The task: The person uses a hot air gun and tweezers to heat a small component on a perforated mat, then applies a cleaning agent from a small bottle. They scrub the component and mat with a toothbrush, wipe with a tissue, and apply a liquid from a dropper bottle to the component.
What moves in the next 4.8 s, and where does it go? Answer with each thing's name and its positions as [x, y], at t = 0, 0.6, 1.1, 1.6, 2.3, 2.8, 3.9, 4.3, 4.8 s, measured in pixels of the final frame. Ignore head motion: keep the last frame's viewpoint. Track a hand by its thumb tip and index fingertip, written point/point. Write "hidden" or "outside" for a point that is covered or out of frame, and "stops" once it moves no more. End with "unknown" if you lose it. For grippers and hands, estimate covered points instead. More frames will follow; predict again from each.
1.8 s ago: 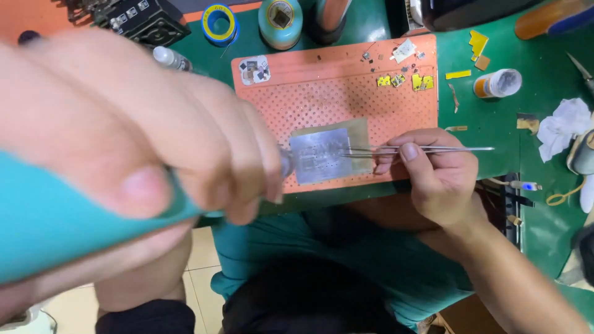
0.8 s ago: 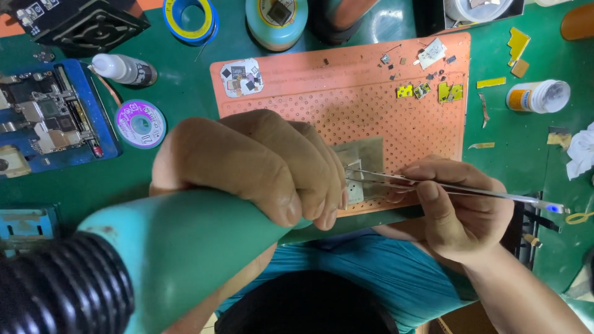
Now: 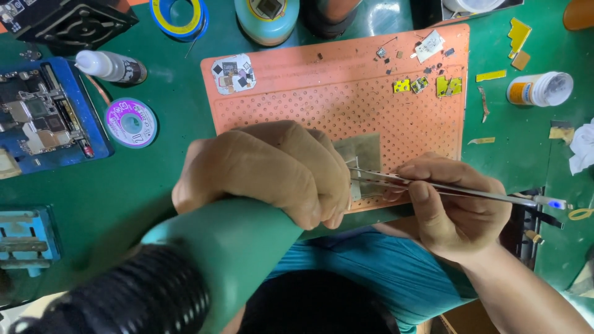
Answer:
teal hot air gun: [227, 250] [175, 292] [208, 289] hidden [205, 289] [232, 288] hidden hidden hidden
left hand: [284, 206]/[310, 218] [276, 241]/[286, 243] unknown

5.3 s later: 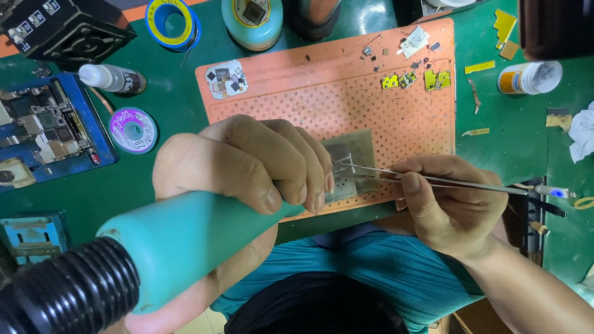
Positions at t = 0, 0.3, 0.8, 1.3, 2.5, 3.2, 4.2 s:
teal hot air gun: hidden hidden [189, 233] [185, 241] [169, 240] [180, 235] [180, 240]

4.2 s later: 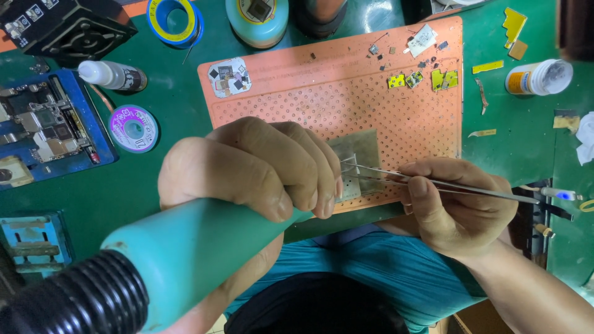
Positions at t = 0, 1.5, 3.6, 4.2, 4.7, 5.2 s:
teal hot air gun: [190, 255] [204, 263] hidden hidden hidden hidden
metal tweezers: [438, 184] [437, 184] [453, 231] [493, 246] outside outside
right hand: [417, 179]/[414, 168] [414, 179]/[412, 166] [448, 229]/[439, 217] [474, 241]/[480, 220] outside outside

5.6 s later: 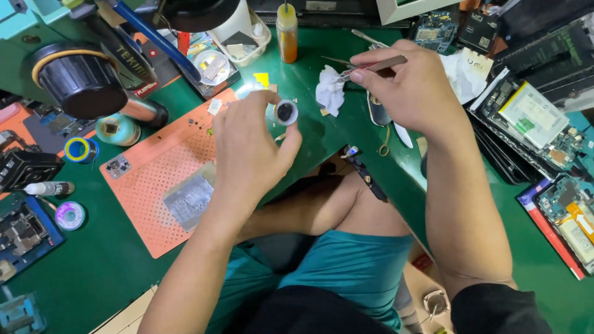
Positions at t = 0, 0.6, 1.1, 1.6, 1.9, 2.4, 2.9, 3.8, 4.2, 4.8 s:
metal tweezers: [373, 68] [334, 98] stops
small white jar with orange label: [285, 113] [179, 240] [238, 237] [273, 232] [273, 220] [296, 172] [290, 175] [295, 172] [295, 169] [289, 79]
round white jar lid: hidden hidden hidden [361, 88] [361, 88] [317, 159] [297, 174] [295, 174] [298, 162] [290, 78]
small crumpled white tissue: [330, 90] [333, 54] stops
folding magnifier loupe: [379, 109] [379, 109] [379, 109] [362, 121] [338, 126] stops
left hand: [290, 128]/[278, 110] [189, 251]/[182, 225] [249, 254]/[222, 222] [279, 249]/[267, 219] [278, 236]/[272, 208] [294, 185]/[287, 160] [288, 178]/[287, 167] [281, 168]/[292, 158] [295, 183]/[286, 168] [286, 90]/[286, 75]
right hand: [360, 74]/[354, 65] [337, 128]/[340, 98] [457, 68]/[457, 86] [389, 95]/[379, 94] [377, 101]/[363, 74] [325, 167]/[311, 145] [299, 186]/[285, 168] [303, 186]/[290, 163] [305, 173]/[297, 155] [355, 104]/[373, 118]

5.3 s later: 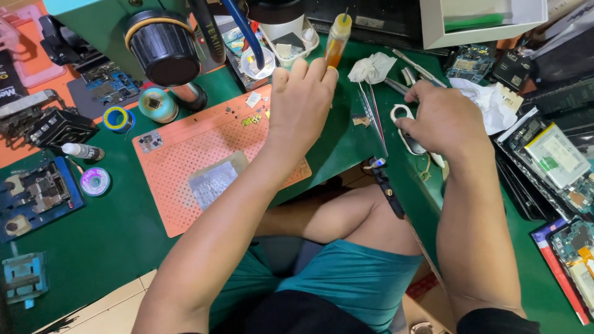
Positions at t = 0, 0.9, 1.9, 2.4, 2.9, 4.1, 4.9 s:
perforated metal stencil: [213, 184] [214, 187] [216, 189] [222, 187] [224, 185] [232, 190] [219, 208]
left hand: [308, 85]/[320, 94] [213, 210]/[187, 178] [187, 194]/[186, 178] [188, 191]/[187, 177] [191, 190]/[191, 175] [198, 190]/[198, 176] [193, 216]/[197, 218]
right hand: [394, 121]/[406, 107] [370, 108]/[386, 112] [240, 177]/[232, 172] [242, 171]/[240, 173] [241, 172]/[238, 171] [240, 172]/[238, 176] [243, 160]/[240, 162]

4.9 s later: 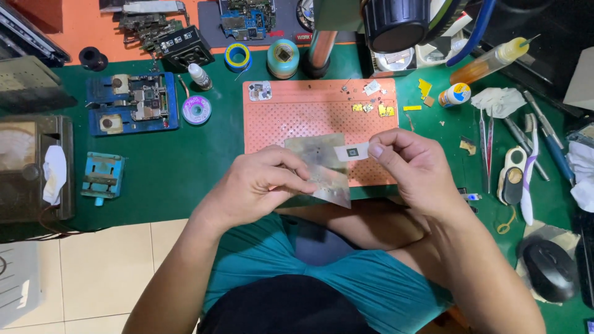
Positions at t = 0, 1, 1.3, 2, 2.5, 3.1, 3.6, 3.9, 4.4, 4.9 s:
perforated metal stencil: [325, 185] [314, 159] [317, 161] [319, 162] [313, 163] [309, 162] [311, 162] [306, 163] [302, 171] [306, 163]
white tape strip: [353, 152] [341, 172] [342, 177] [340, 182] [327, 174] [326, 179] [329, 175] [327, 175] [298, 164] [328, 179]
small black chip: [353, 152] [340, 172] [343, 177] [347, 178] [330, 174] [331, 173] [335, 171] [337, 169] [333, 150] [333, 150]
left hand: [305, 184]/[311, 188] [327, 180]/[318, 144] [329, 184]/[315, 143] [336, 185]/[316, 140] [317, 183]/[294, 141] [321, 183]/[300, 141] [324, 181]/[305, 139] [316, 181]/[299, 139] [287, 174]/[265, 135] [311, 183]/[290, 135]
right hand: [370, 147]/[365, 148] [384, 156]/[364, 155] [356, 179]/[350, 169] [353, 176]/[353, 173] [345, 169]/[347, 171] [339, 175]/[340, 175] [340, 172]/[343, 173] [341, 168]/[342, 172] [342, 152]/[340, 154] [351, 164]/[335, 169]

